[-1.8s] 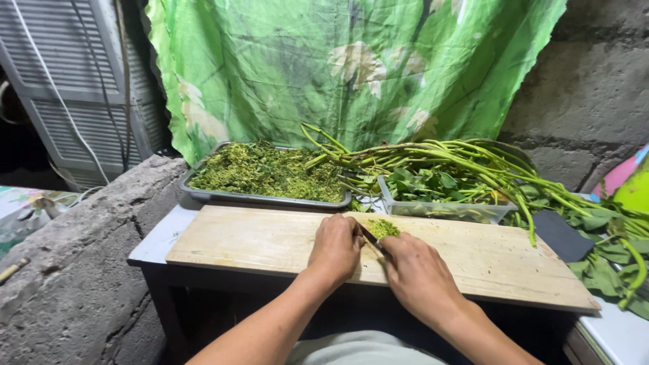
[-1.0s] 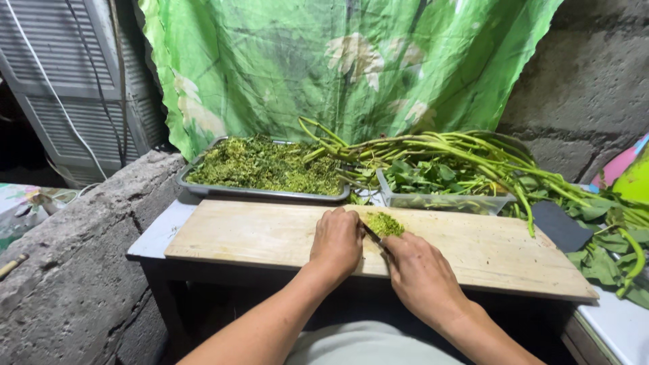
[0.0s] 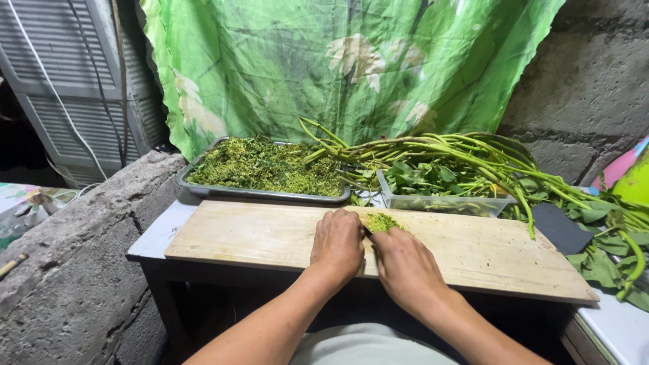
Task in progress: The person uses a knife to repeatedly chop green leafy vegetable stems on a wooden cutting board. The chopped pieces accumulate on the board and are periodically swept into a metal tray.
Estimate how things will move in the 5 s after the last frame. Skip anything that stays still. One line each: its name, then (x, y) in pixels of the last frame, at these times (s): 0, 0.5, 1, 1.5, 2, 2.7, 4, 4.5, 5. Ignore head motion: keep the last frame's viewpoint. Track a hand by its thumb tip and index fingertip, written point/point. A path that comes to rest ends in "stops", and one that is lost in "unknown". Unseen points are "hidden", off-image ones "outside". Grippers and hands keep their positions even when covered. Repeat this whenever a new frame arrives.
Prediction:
small kitchen knife: (369, 234) (375, 240) (377, 237) (373, 234) (433, 233) (408, 236) (357, 169) (414, 228) (407, 229)
small pile of chopped greens: (381, 222) (381, 222) (381, 222) (381, 222) (381, 222) (397, 229) (377, 224) (377, 224) (372, 223)
left hand: (358, 231)/(357, 232) (359, 231)/(355, 231) (357, 231)/(357, 231) (355, 231)/(356, 227) (374, 222)/(372, 210) (394, 240)/(391, 222) (296, 172)/(302, 170) (396, 243)/(373, 216) (373, 237)/(358, 227)
right hand: (379, 248)/(376, 242) (387, 255)/(385, 249) (389, 250)/(387, 240) (382, 240)/(380, 238) (445, 246)/(440, 237) (417, 241)/(415, 240) (367, 174)/(364, 173) (421, 231)/(421, 228) (414, 237)/(412, 229)

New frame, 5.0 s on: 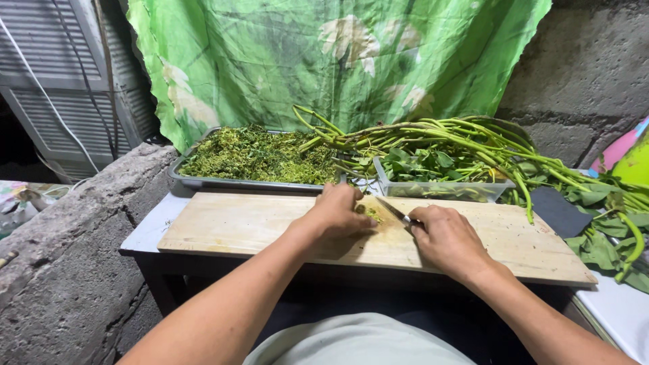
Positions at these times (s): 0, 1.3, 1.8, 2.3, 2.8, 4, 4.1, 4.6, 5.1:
small kitchen knife: (404, 218) (367, 209) (347, 168) (408, 219) (393, 224) (342, 168) (349, 167) (436, 210) (449, 206)
left hand: (370, 227)/(355, 217) (352, 197)/(358, 193) (293, 168)/(297, 167) (371, 224)/(350, 214) (344, 207)/(345, 197) (302, 149)/(310, 140) (305, 148)/(315, 145) (404, 187)/(406, 182) (398, 177)/(390, 174)
right hand: (412, 226)/(409, 218) (373, 218)/(367, 219) (359, 171)/(358, 171) (417, 223)/(417, 219) (399, 230)/(401, 228) (357, 171)/(351, 166) (368, 180)/(357, 169) (440, 227)/(442, 217) (449, 226)/(455, 215)

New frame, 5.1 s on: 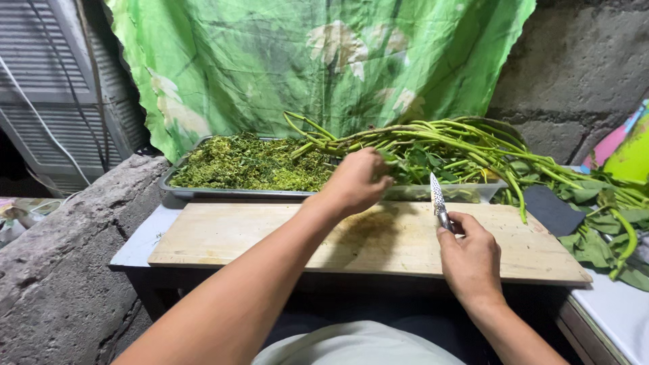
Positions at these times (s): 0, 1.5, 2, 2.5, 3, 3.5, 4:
small kitchen knife: (440, 209) (411, 241) (428, 236) (397, 239) (412, 226) (443, 230) (407, 227)
leafy vegetable sprig: (390, 162) (364, 206) (346, 214) (352, 217) (352, 218) (352, 217) (334, 216)
left hand: (388, 181)/(380, 179) (353, 212)/(350, 210) (320, 197)/(324, 195) (324, 219)/(323, 218) (318, 221)/(320, 217) (311, 227)/(315, 218) (380, 227)/(380, 227)
right hand: (440, 229)/(446, 218) (421, 251)/(421, 241) (443, 249)/(439, 240) (411, 253)/(410, 244) (421, 242)/(423, 234) (456, 242)/(451, 230) (422, 238)/(418, 227)

